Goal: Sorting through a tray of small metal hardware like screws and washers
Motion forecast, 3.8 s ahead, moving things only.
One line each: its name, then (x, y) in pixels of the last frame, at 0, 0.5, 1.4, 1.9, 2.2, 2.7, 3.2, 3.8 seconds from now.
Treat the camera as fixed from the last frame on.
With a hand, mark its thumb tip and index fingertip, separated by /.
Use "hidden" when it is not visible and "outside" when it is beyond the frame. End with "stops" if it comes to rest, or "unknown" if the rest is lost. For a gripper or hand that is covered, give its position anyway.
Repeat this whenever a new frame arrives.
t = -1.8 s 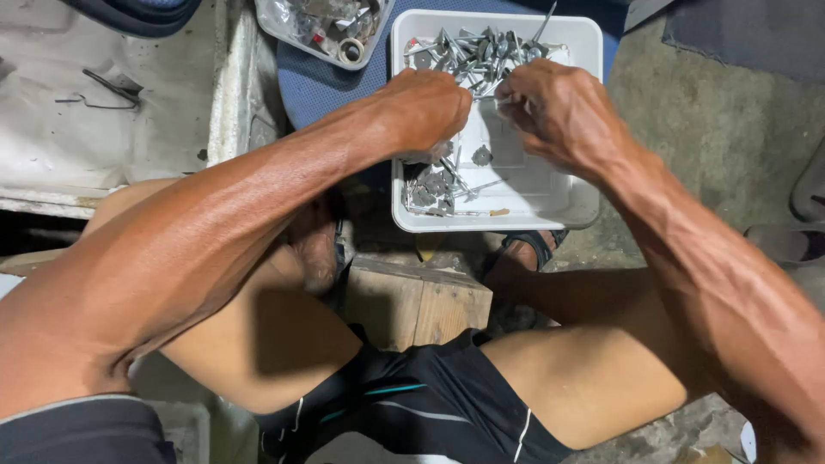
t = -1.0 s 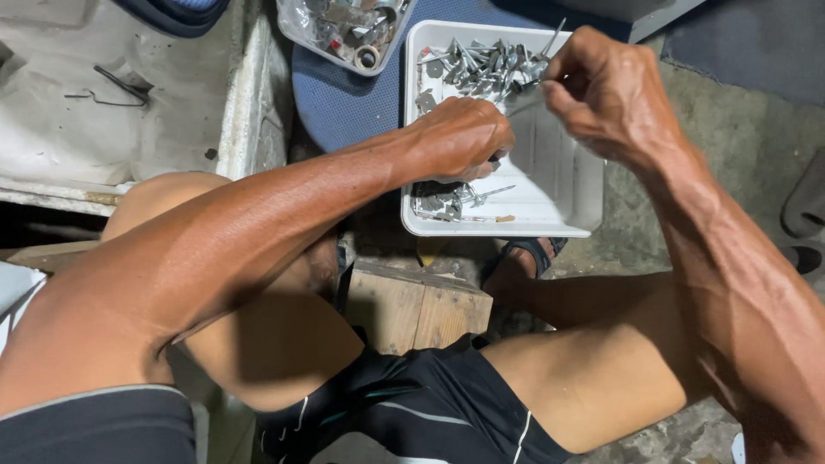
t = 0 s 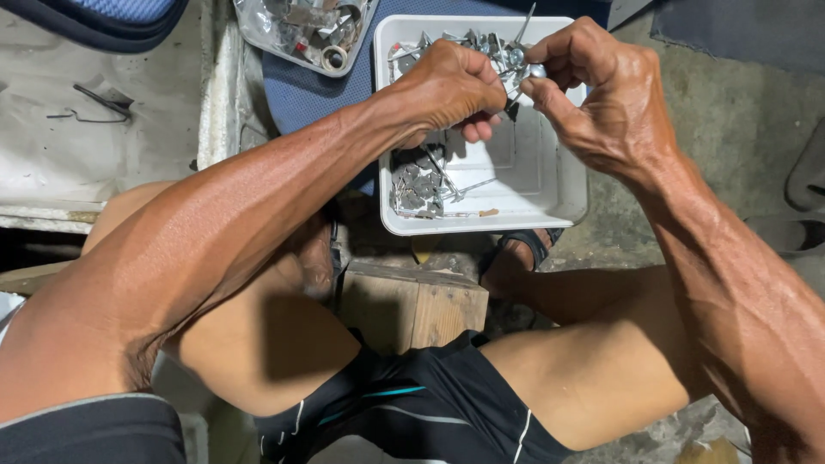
silver umbrella-head roofing nail: (527, 81) (508, 89) (505, 96) stops
left hand: (499, 108)/(500, 106) (499, 81)/(501, 86) (414, 155)/(415, 160) (419, 139)/(419, 145) (410, 150)/(417, 151) (410, 126)/(421, 149) (430, 186)/(433, 180) (452, 158)/(433, 150)
right hand: (529, 78)/(536, 65) (506, 98)/(516, 86) (456, 191)/(461, 196) (473, 182)/(474, 183) (453, 199)/(463, 203) (506, 174)/(508, 187) (485, 208)/(483, 196) (493, 190)/(473, 186)

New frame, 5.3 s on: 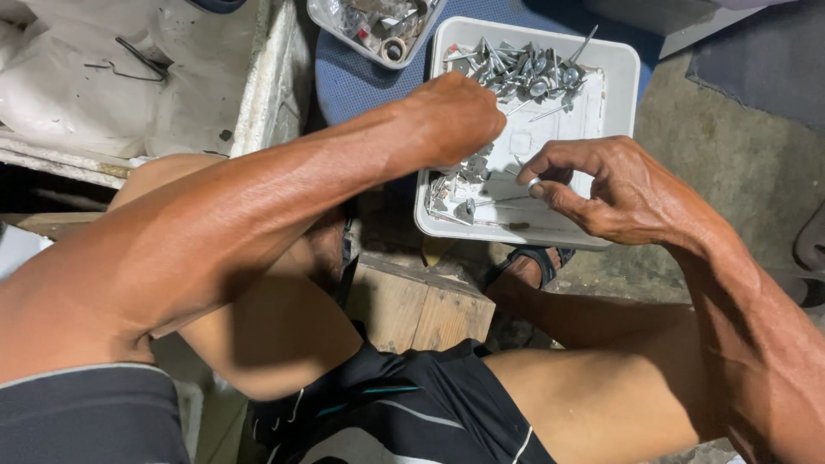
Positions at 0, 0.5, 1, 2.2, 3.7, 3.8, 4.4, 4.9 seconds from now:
silver umbrella-head roofing nail: (530, 179) (529, 177) (532, 175) (531, 162) (550, 121) stops
left hand: (459, 132)/(455, 147) (444, 121)/(442, 139) (461, 102)/(456, 130) (498, 147)/(493, 140) (473, 63)/(487, 87) (477, 84)/(477, 111) (465, 118)/(473, 120) (484, 112)/(476, 107)
right hand: (539, 188)/(525, 189) (540, 187)/(524, 184) (540, 186)/(529, 184) (541, 175)/(531, 169) (584, 117)/(592, 99) (575, 124)/(580, 120) (549, 181)/(548, 167) (507, 207)/(500, 204)

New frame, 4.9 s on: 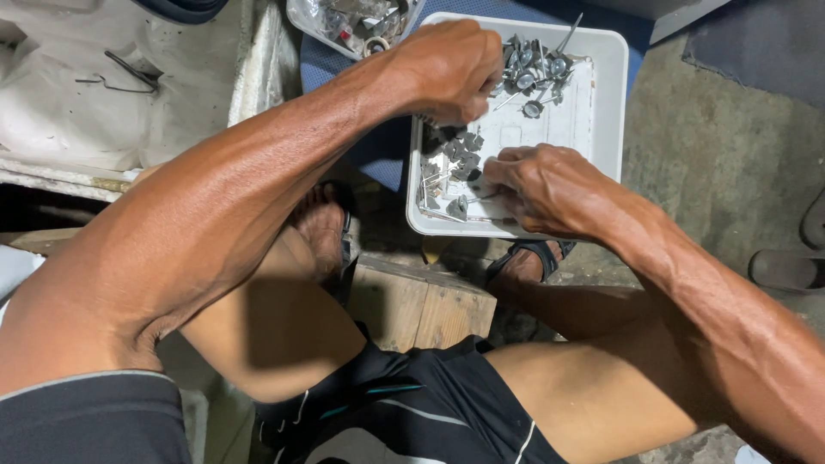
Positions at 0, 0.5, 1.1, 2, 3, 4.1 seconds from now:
left hand: (474, 108)/(465, 103) (436, 85)/(451, 77) (457, 75)/(457, 95) (495, 78)/(503, 79) (558, 80)/(548, 69) (474, 96)/(470, 107)
right hand: (501, 202)/(494, 199) (569, 166)/(550, 148) (558, 134)/(545, 124) (555, 90)/(556, 98) (550, 83)/(563, 75) (587, 96)/(588, 100)

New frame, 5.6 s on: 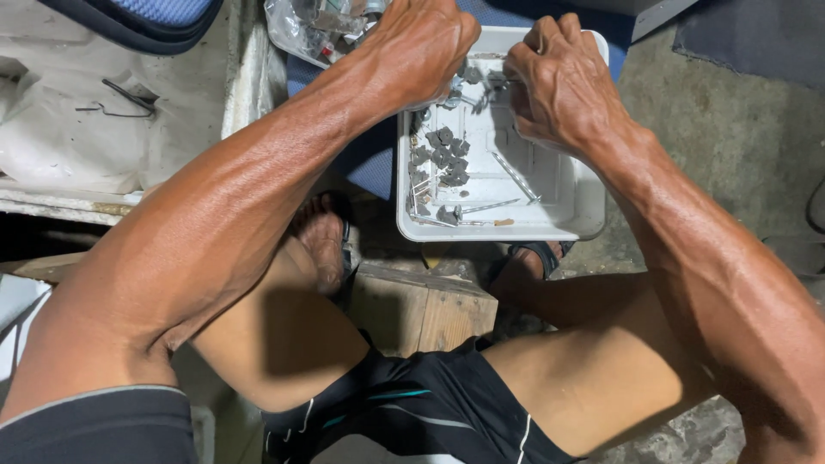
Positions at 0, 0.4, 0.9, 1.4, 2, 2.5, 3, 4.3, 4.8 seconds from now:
silver umbrella-head roofing nail: hidden hidden hidden hidden (516, 51) (520, 46) (503, 64) hidden hidden
left hand: (428, 72)/(441, 61) (428, 48)/(433, 55) (471, 47)/(474, 51) (431, 24)/(426, 24) (470, 24)/(470, 30) (488, 38)/(492, 44) (494, 40)/(500, 48) (426, 71)/(439, 70) (432, 47)/(432, 69)
right hand: (522, 94)/(520, 69) (481, 85)/(479, 65) (492, 43)/(501, 58) (480, 85)/(473, 77) (528, 38)/(547, 30) (519, 55)/(525, 47) (506, 71)/(517, 72) (486, 115)/(481, 95) (521, 96)/(514, 76)

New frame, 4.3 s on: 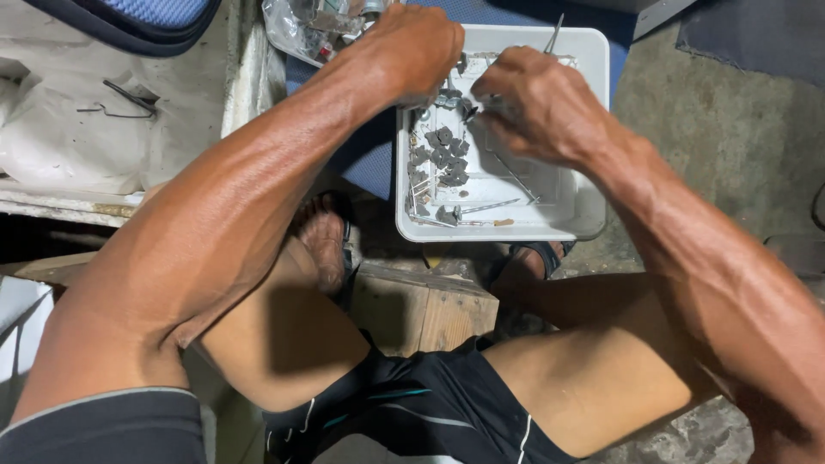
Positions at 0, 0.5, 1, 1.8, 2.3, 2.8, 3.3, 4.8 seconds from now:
long twisted silver nail: (514, 178) (514, 178) (514, 178) (514, 178) (514, 178) (514, 178) (514, 178) (531, 183)
silver umbrella-head roofing nail: hidden hidden hidden hidden hidden (545, 125) (512, 129) (547, 117)
left hand: (427, 70)/(440, 69) (433, 45)/(433, 68) (428, 45)/(433, 65) (465, 75)/(474, 88) (430, 113)/(435, 123) (430, 98)/(436, 126) (493, 116)/(487, 106) (430, 67)/(441, 82)
right hand: (487, 114)/(482, 94) (523, 95)/(516, 75) (567, 103)/(556, 97) (570, 138)/(565, 117) (564, 147)/(563, 137) (562, 129)/(543, 123) (526, 145)/(519, 139) (576, 198)/(565, 196)

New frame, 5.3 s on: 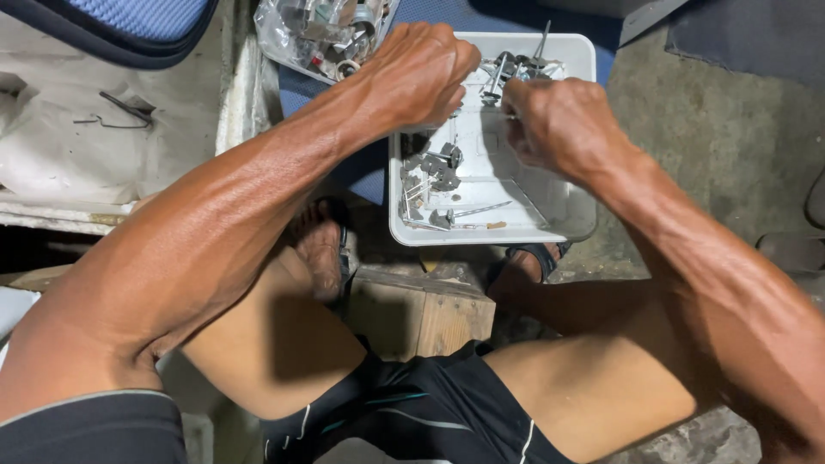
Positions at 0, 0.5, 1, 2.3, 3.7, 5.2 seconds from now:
silver umbrella-head roofing nail: hidden (535, 70) (516, 87) (530, 128) (519, 118) (540, 89)
left hand: (445, 81)/(441, 83) (519, 86)/(501, 102) (501, 96)/(481, 105) (506, 125)/(517, 97) (501, 128)/(506, 98) (519, 100)/(522, 94)
right hand: (528, 118)/(521, 121) (539, 63)/(547, 49) (521, 96)/(534, 93) (547, 143)/(543, 133) (525, 128)/(536, 115) (545, 113)/(556, 101)

